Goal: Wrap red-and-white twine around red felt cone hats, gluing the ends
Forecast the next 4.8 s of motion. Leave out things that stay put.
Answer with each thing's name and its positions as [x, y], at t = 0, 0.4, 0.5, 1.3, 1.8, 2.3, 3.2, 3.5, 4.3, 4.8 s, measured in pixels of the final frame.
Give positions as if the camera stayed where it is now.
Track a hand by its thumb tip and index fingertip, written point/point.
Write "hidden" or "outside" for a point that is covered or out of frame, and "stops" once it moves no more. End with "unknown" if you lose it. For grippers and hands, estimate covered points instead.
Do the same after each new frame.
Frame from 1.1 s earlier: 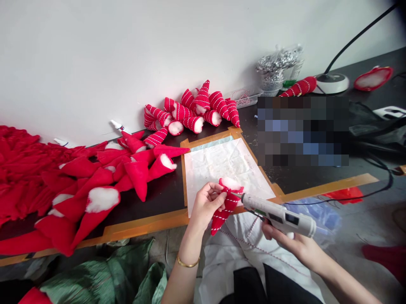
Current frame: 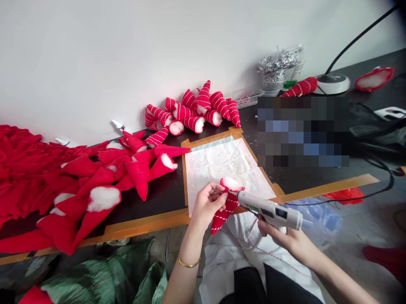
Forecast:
white hot glue gun: [272, 212] [277, 211] [276, 212] [275, 195] [291, 197] [271, 203] [270, 204] [270, 204] [274, 183] [255, 171]
twine-wrapped red cone hat: [225, 204] [226, 204] [226, 205] [227, 205] [225, 202] [231, 208] stops
left hand: [231, 194]/[223, 193] [232, 193]/[223, 193] [232, 193]/[224, 193] [233, 195]/[224, 194] [221, 184]/[224, 177] [231, 182]/[229, 183] [231, 180]/[230, 184] [231, 180]/[230, 185] [233, 183]/[229, 185] [234, 186]/[229, 186]
right hand: [258, 221]/[260, 225] [262, 221]/[270, 233] [262, 222]/[270, 233] [265, 209]/[283, 228] [274, 209]/[280, 229] [257, 211]/[257, 213] [255, 212]/[259, 220] [255, 212]/[261, 222] [253, 191]/[254, 192] [238, 181]/[242, 180]

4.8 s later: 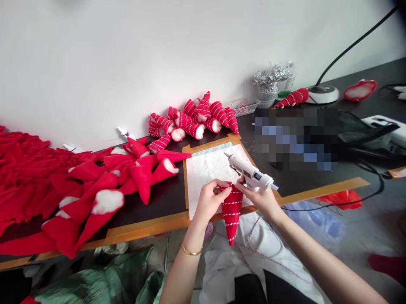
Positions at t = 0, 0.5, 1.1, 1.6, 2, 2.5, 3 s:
white hot glue gun: [252, 174] [262, 175] [266, 194] [261, 186] [260, 185] [258, 184] [269, 177]
left hand: [233, 189]/[228, 189] [233, 188]/[221, 188] [234, 188]/[220, 187] [237, 188]/[223, 187] [237, 187]/[223, 187] [237, 187]/[223, 188] [231, 186]/[229, 185]
right hand: [236, 184]/[240, 183] [247, 182]/[249, 181] [252, 199]/[249, 213] [249, 190]/[245, 205] [251, 190]/[247, 206] [251, 188]/[248, 202] [258, 181]/[253, 193]

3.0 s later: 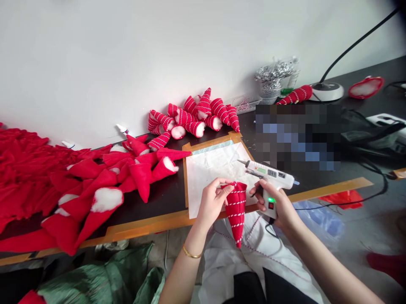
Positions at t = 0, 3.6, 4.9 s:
white hot glue gun: [270, 177] [225, 167] [221, 178]
twine-wrapped red cone hat: [236, 210] [161, 120] [200, 203]
left hand: [231, 186]/[229, 184] [167, 114]/[168, 117] [194, 192]/[203, 190]
right hand: [258, 181]/[254, 193] [229, 176]/[225, 166] [210, 200]/[203, 200]

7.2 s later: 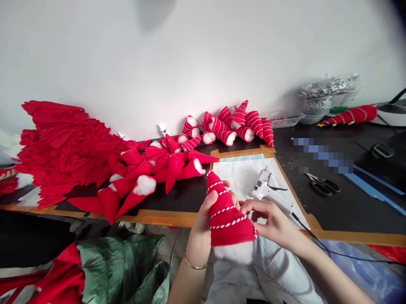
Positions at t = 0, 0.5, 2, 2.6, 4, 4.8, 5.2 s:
twine-wrapped red cone hat: [228, 220] [228, 216] [242, 192] [241, 209] [231, 210] [231, 205] [232, 192]
right hand: [239, 221]/[241, 224] [246, 222]/[241, 220] [253, 199]/[253, 199] [246, 217]/[245, 218] [241, 203]/[240, 206] [249, 189]/[243, 190] [248, 210]/[242, 210]

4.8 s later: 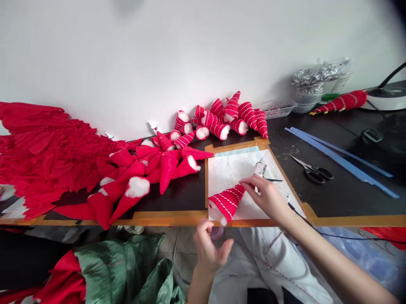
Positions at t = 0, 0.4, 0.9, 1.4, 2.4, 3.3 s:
twine-wrapped red cone hat: [227, 202] [227, 188] [235, 199] [237, 205] [228, 203] [234, 201]
left hand: [226, 232]/[216, 225] [225, 199]/[225, 181] [227, 196]/[231, 190] [227, 194]/[229, 186] [215, 191]/[215, 186] [242, 199]/[233, 188]
right hand: [244, 184]/[239, 185] [244, 205]/[239, 205] [237, 205]/[239, 177] [235, 217]/[244, 179] [245, 226]/[234, 225] [232, 221]/[224, 200]

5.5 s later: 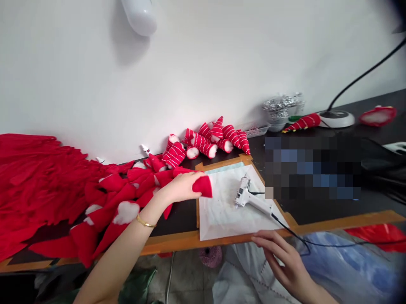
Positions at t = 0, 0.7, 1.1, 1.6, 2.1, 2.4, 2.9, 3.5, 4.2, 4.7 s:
white hot glue gun: [249, 197] [249, 197] [249, 197] [249, 197] [249, 197] [249, 197] [249, 197] [249, 197] [246, 187] [239, 187]
plain red felt cone hat: [200, 186] [220, 198] [223, 204] [228, 216] [230, 222] [224, 208] [222, 210] [222, 218] [230, 214] [247, 205]
red-and-white twine: [263, 272] [270, 265] [267, 256] [257, 232] [243, 224] [244, 225] [234, 219] [221, 225] [234, 226] [244, 244]
left hand: [200, 194]/[207, 179] [216, 206]/[223, 189] unknown
right hand: [267, 250]/[251, 243] [317, 264]/[305, 262] [268, 252]/[270, 261] [255, 238]/[257, 245] [245, 209]/[244, 219] [243, 209]/[243, 218] [234, 225]/[233, 233] [222, 208]/[221, 210] [245, 199]/[245, 185] [245, 201]/[239, 194]

